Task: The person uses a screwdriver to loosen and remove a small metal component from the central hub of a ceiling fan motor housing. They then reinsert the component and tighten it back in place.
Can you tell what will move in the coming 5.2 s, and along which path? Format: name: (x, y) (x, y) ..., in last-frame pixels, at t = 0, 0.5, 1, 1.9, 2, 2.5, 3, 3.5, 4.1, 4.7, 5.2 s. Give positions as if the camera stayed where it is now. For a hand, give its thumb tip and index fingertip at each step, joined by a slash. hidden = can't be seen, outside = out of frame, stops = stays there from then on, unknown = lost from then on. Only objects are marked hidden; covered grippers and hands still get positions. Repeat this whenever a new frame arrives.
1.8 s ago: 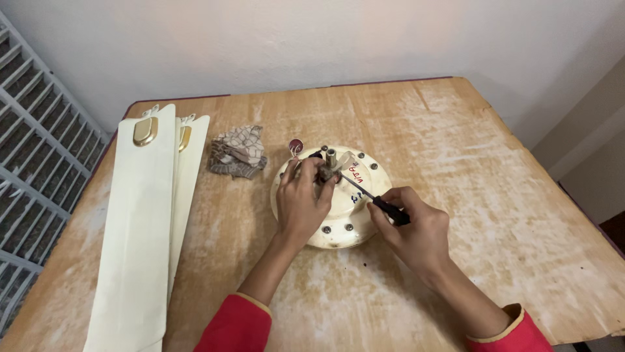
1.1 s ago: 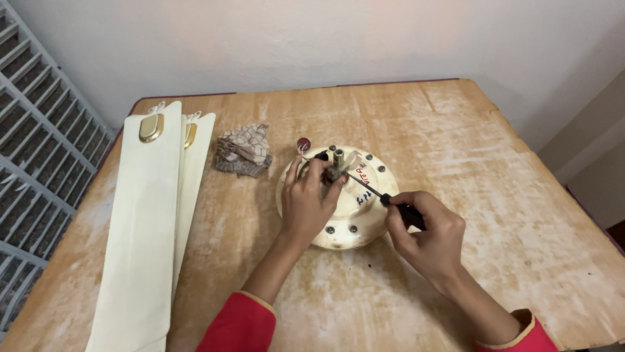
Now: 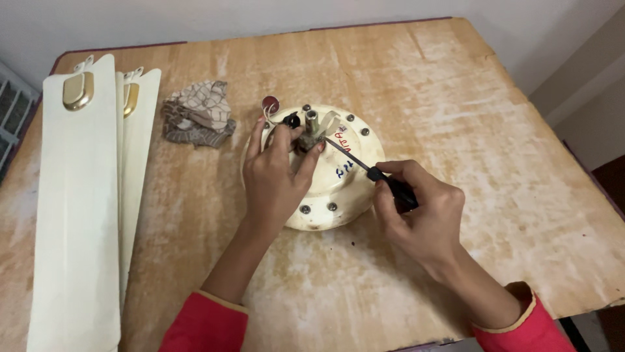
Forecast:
black-handled screwdriver: (375, 174) (371, 174) (372, 171) (364, 172) (370, 174) (370, 170) (374, 168) (373, 169) (372, 169) (378, 160) (379, 158)
right hand: (383, 181)/(384, 165) (379, 180)/(379, 167) (380, 182)/(377, 162) (367, 177)/(368, 166) (367, 178)/(372, 165) (378, 168)/(378, 162) (373, 175)/(382, 152) (372, 173)/(374, 158) (380, 175)/(377, 160) (381, 168)/(388, 159) (389, 166)/(391, 156)

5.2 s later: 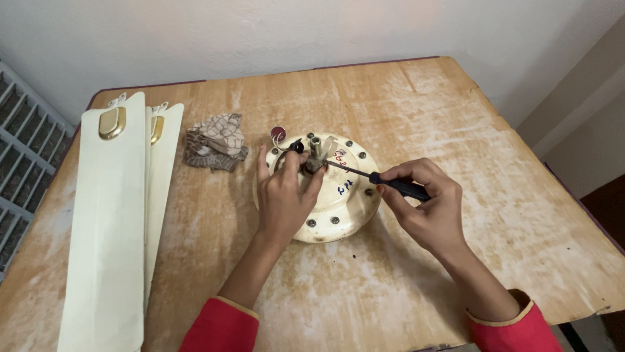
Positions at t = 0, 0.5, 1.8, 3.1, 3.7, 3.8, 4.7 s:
right hand: (384, 185)/(386, 176) (385, 181)/(391, 171) (398, 193)/(384, 186) (392, 193)/(386, 181) (393, 190)/(390, 166) (389, 187)/(392, 164) (376, 187)/(379, 175)

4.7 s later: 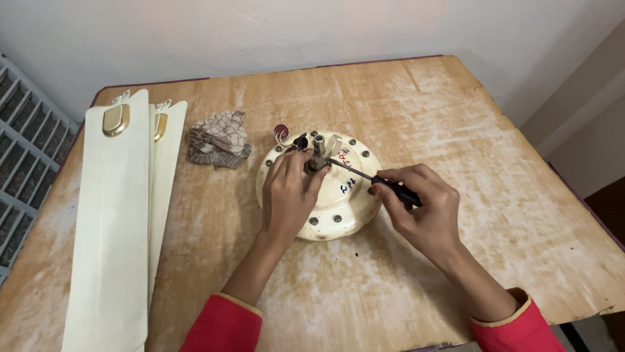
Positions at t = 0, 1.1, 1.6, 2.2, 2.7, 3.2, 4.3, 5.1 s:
black-handled screwdriver: (377, 180) (375, 182) (378, 179) (382, 176) (379, 178) (405, 158) (380, 182) (378, 180)
right hand: (380, 186)/(383, 174) (386, 181)/(385, 176) (391, 189)/(383, 181) (394, 186)/(394, 168) (391, 185)/(382, 170) (396, 166)/(386, 176) (389, 188)/(386, 176) (390, 190)/(386, 173)

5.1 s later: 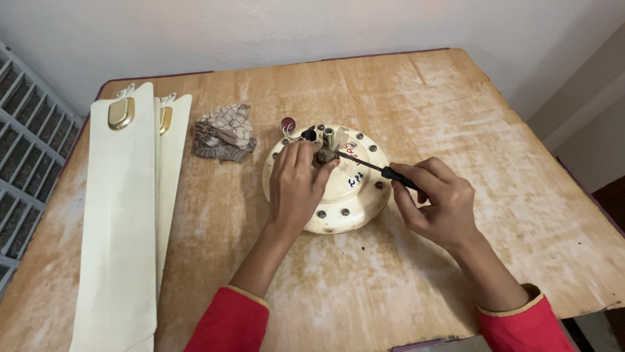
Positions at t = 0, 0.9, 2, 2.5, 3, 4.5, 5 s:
right hand: (399, 182)/(394, 165) (397, 185)/(392, 166) (383, 187)/(387, 170) (389, 184)/(386, 172) (391, 183)/(389, 172) (390, 184)/(391, 166) (385, 187)/(387, 172)

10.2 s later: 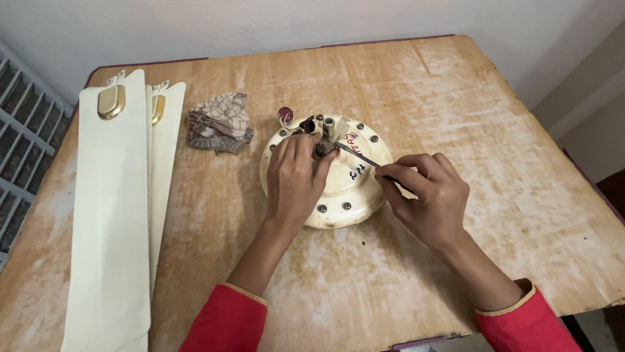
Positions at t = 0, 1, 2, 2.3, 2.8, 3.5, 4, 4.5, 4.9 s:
black-handled screwdriver: (379, 168) (390, 165) (417, 210) (417, 210) (417, 210) hidden hidden hidden hidden
left hand: (333, 154)/(318, 141) (331, 153)/(317, 139) (329, 155)/(315, 142) (330, 160)/(317, 144) (333, 158)/(319, 144) (336, 158)/(320, 144) (335, 155)/(321, 137) (337, 153)/(326, 142) (337, 160)/(316, 126)
right hand: (385, 177)/(382, 170) (383, 168)/(385, 156) (378, 144)/(377, 128) (340, 151)/(334, 126) (347, 152)/(338, 128) (350, 153)/(345, 137) (349, 146)/(346, 132) (351, 148)/(337, 128) (341, 152)/(339, 129)

